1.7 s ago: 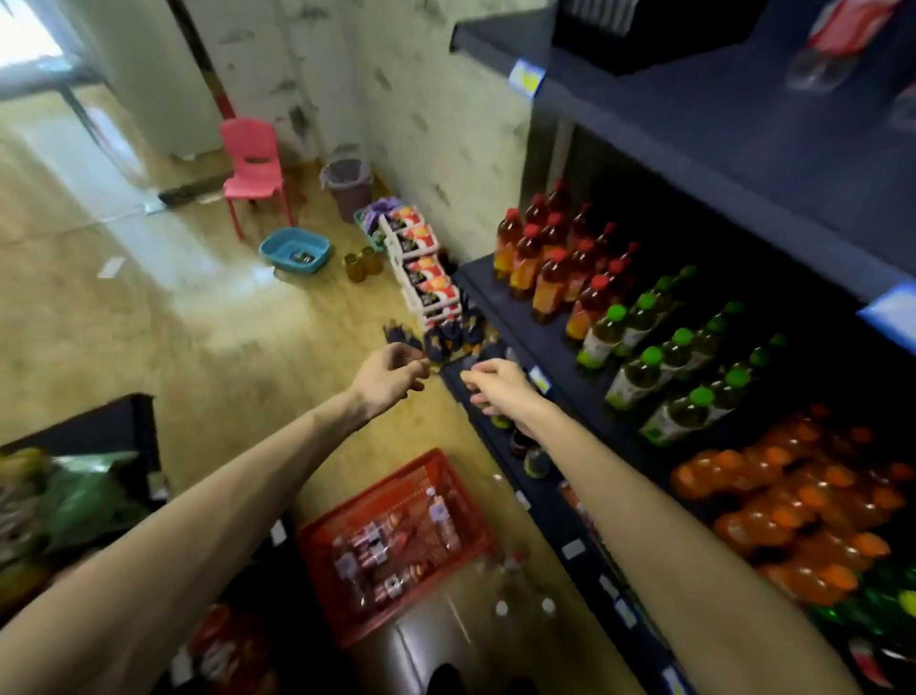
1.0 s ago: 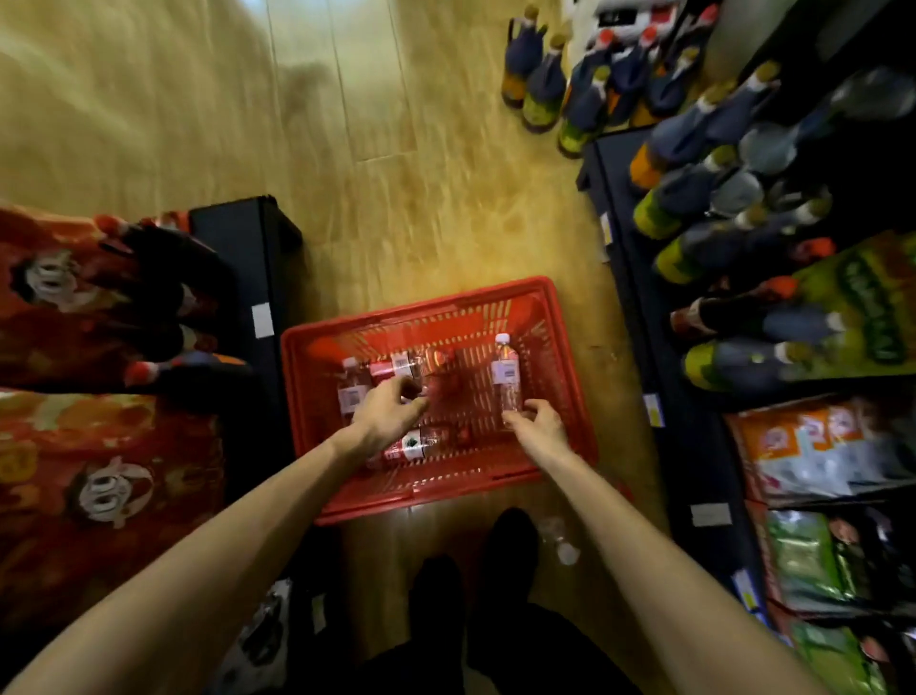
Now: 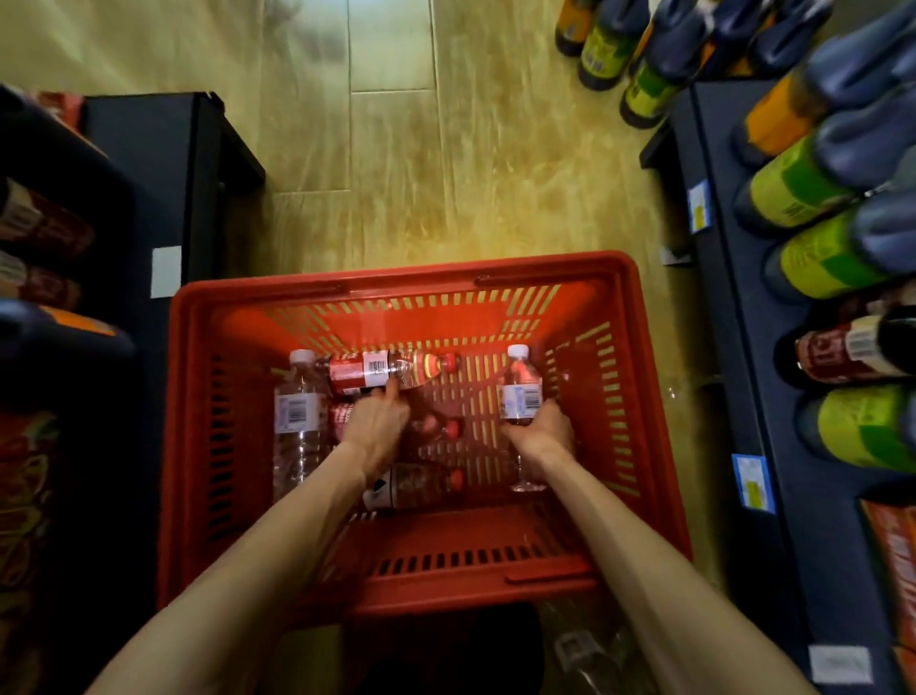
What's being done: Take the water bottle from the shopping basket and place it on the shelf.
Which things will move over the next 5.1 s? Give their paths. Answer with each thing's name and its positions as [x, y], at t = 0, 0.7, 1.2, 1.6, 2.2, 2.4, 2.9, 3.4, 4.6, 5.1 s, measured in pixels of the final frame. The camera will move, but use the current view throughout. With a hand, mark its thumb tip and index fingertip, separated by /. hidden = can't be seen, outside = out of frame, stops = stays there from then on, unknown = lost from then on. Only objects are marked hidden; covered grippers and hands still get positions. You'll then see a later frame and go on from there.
red-capped water bottle: [394, 424] [504, 356] hidden hidden hidden hidden hidden hidden hidden hidden
white-capped water bottle: [522, 413] [639, 407] hidden hidden hidden hidden hidden hidden hidden hidden
left hand: [382, 425]/[390, 407] [549, 429]/[498, 284] unknown
right hand: [498, 426]/[526, 415] [624, 486]/[631, 396] unknown

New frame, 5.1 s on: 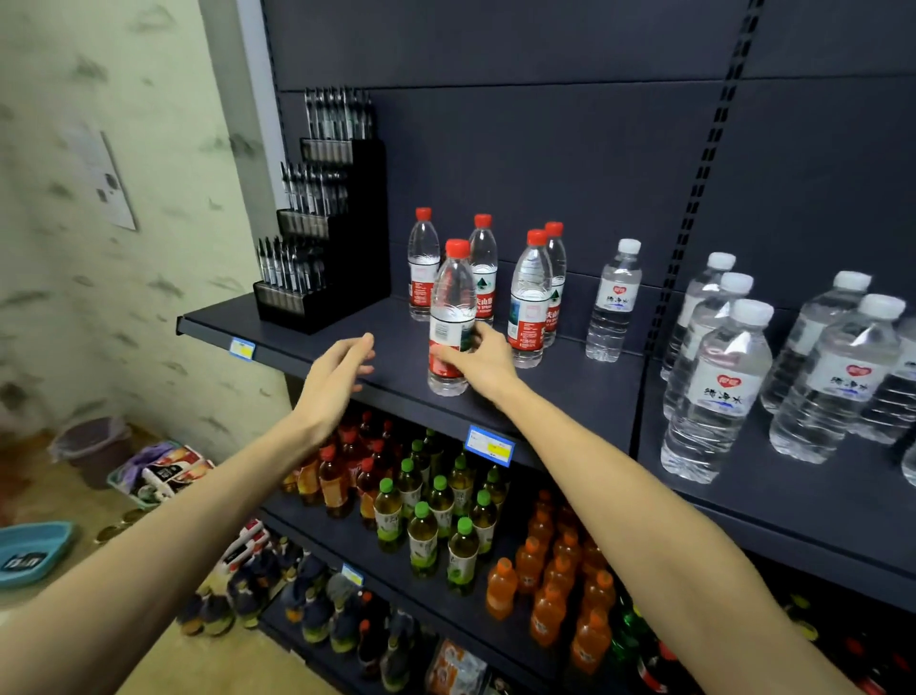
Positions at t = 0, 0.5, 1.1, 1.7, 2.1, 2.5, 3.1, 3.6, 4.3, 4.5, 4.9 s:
red-capped water bottle: [452, 318] [450, 295] [452, 290] [462, 289] [453, 283] stops
left hand: [365, 337]/[375, 344] [277, 374]/[287, 386] [343, 329]/[345, 328] [314, 350]/[320, 349] [295, 361]/[299, 361] [265, 402]/[266, 402] outside outside outside outside outside
right hand: [431, 353]/[452, 333] [430, 319]/[468, 309] [434, 315]/[463, 304] [438, 328]/[473, 317] [419, 323]/[454, 315] [289, 406]/[300, 401] outside outside outside outside outside

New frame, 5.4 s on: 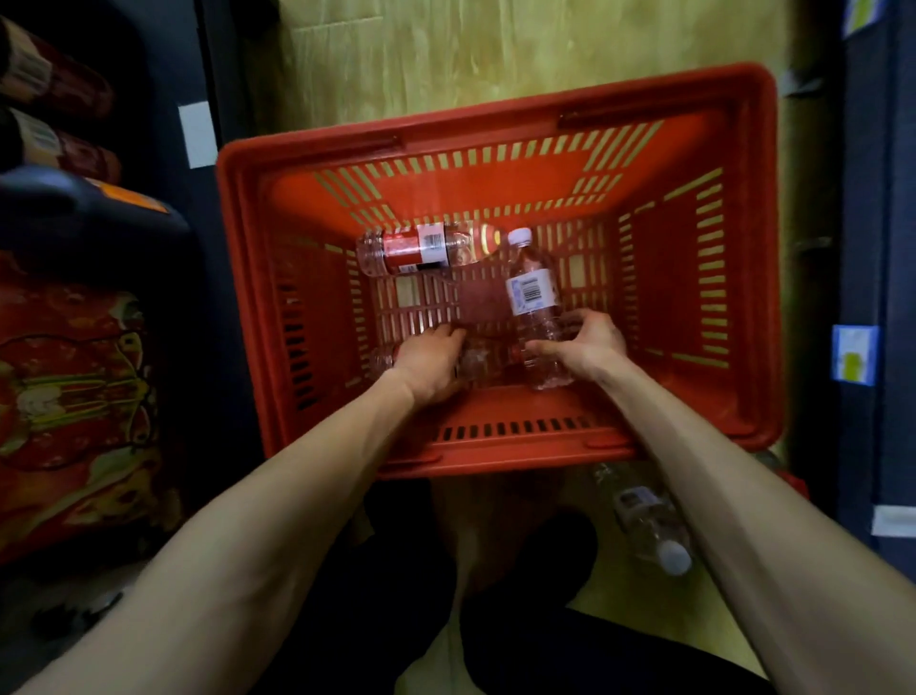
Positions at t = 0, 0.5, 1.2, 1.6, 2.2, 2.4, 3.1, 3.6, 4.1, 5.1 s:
white-capped water bottle: [534, 305] [570, 313] hidden hidden hidden hidden hidden hidden hidden hidden
left hand: [466, 382]/[458, 340] [449, 363]/[437, 312] unknown
right hand: [523, 344]/[558, 327] [545, 353]/[586, 343] unknown

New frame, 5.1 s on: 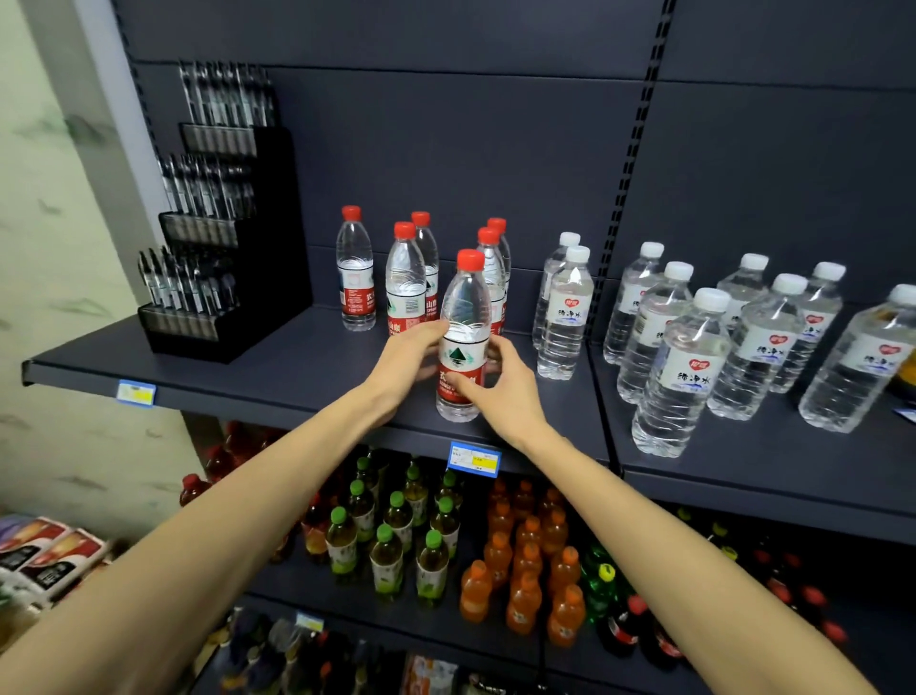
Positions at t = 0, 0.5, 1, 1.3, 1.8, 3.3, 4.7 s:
left hand: [448, 325]/[462, 328] [402, 353]/[396, 345] [358, 389]/[352, 375] [310, 428]/[311, 412] outside outside outside
right hand: [449, 378]/[480, 340] [451, 375]/[481, 339] [461, 369]/[499, 339] [355, 445]/[362, 416] [277, 678]/[276, 663] outside outside

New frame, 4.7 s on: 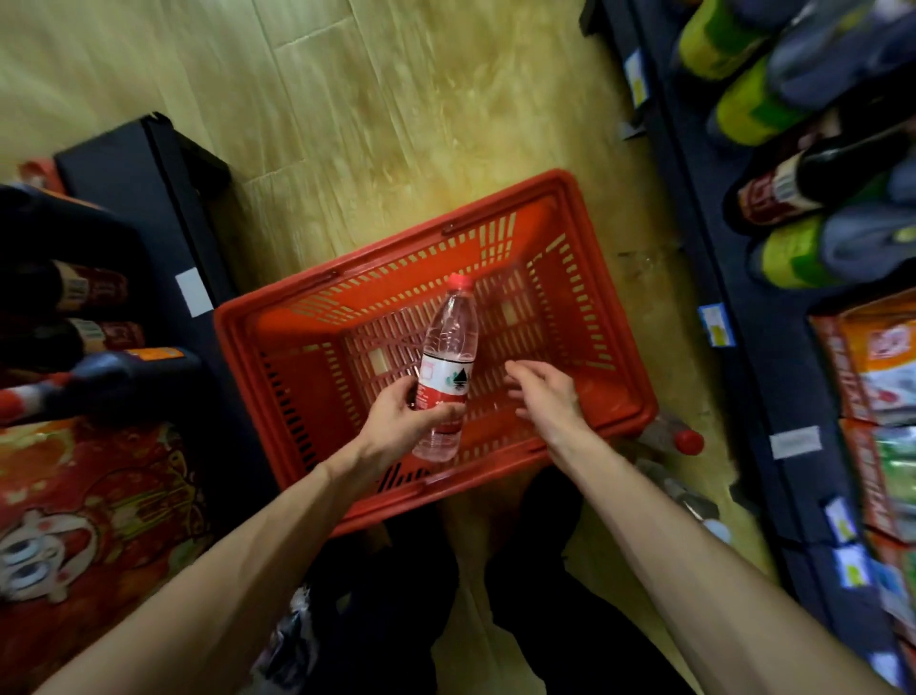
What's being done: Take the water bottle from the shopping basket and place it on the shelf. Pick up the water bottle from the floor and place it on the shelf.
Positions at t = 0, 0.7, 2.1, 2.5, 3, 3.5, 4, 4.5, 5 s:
red-capped water bottle: [447, 373] outside hidden hidden hidden hidden hidden hidden hidden
left hand: [458, 414]/[441, 393] outside/[797, 24] unknown

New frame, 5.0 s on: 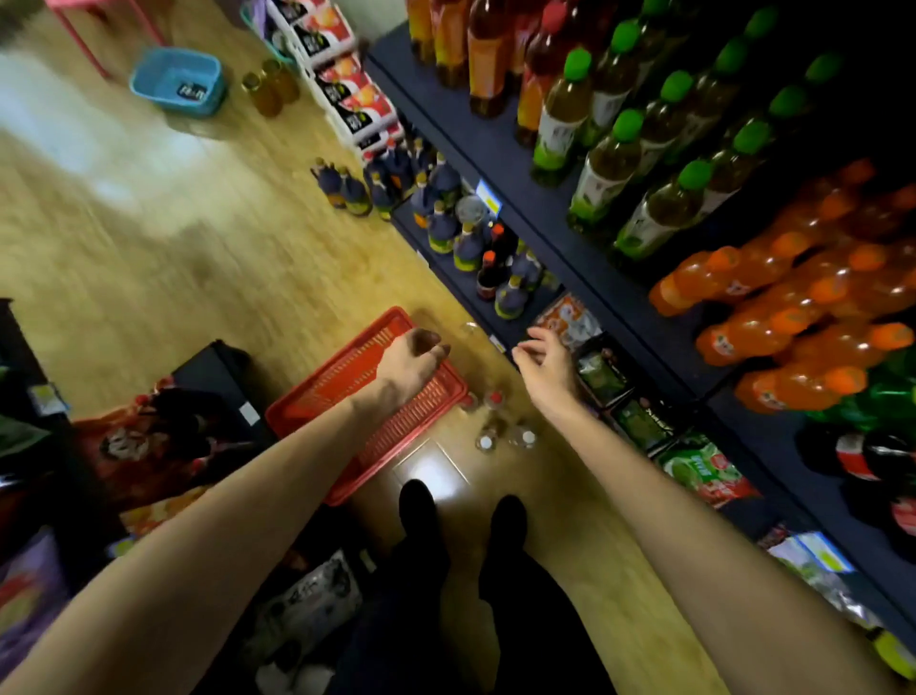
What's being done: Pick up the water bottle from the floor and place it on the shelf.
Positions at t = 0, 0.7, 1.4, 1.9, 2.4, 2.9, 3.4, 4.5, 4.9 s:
red-capped water bottle: [468, 403] [468, 403] [468, 403] [464, 402] [463, 412] [441, 399] [343, 269] hidden hidden
red-capped water bottle: [492, 406] [492, 406] [492, 406] [493, 401] [501, 403] [491, 391] [439, 264] hidden hidden
left hand: [448, 348]/[438, 354] [461, 429]/[453, 431] [468, 424]/[454, 414] [480, 405]/[467, 402] [480, 418]/[467, 414] [460, 407]/[448, 403] [388, 271]/[364, 276] unknown
right hand: [514, 351]/[524, 336] [518, 422]/[527, 414] [491, 418]/[515, 402] [486, 411]/[496, 392] [490, 408]/[503, 398] [480, 393]/[501, 379] [425, 266]/[454, 253] unknown

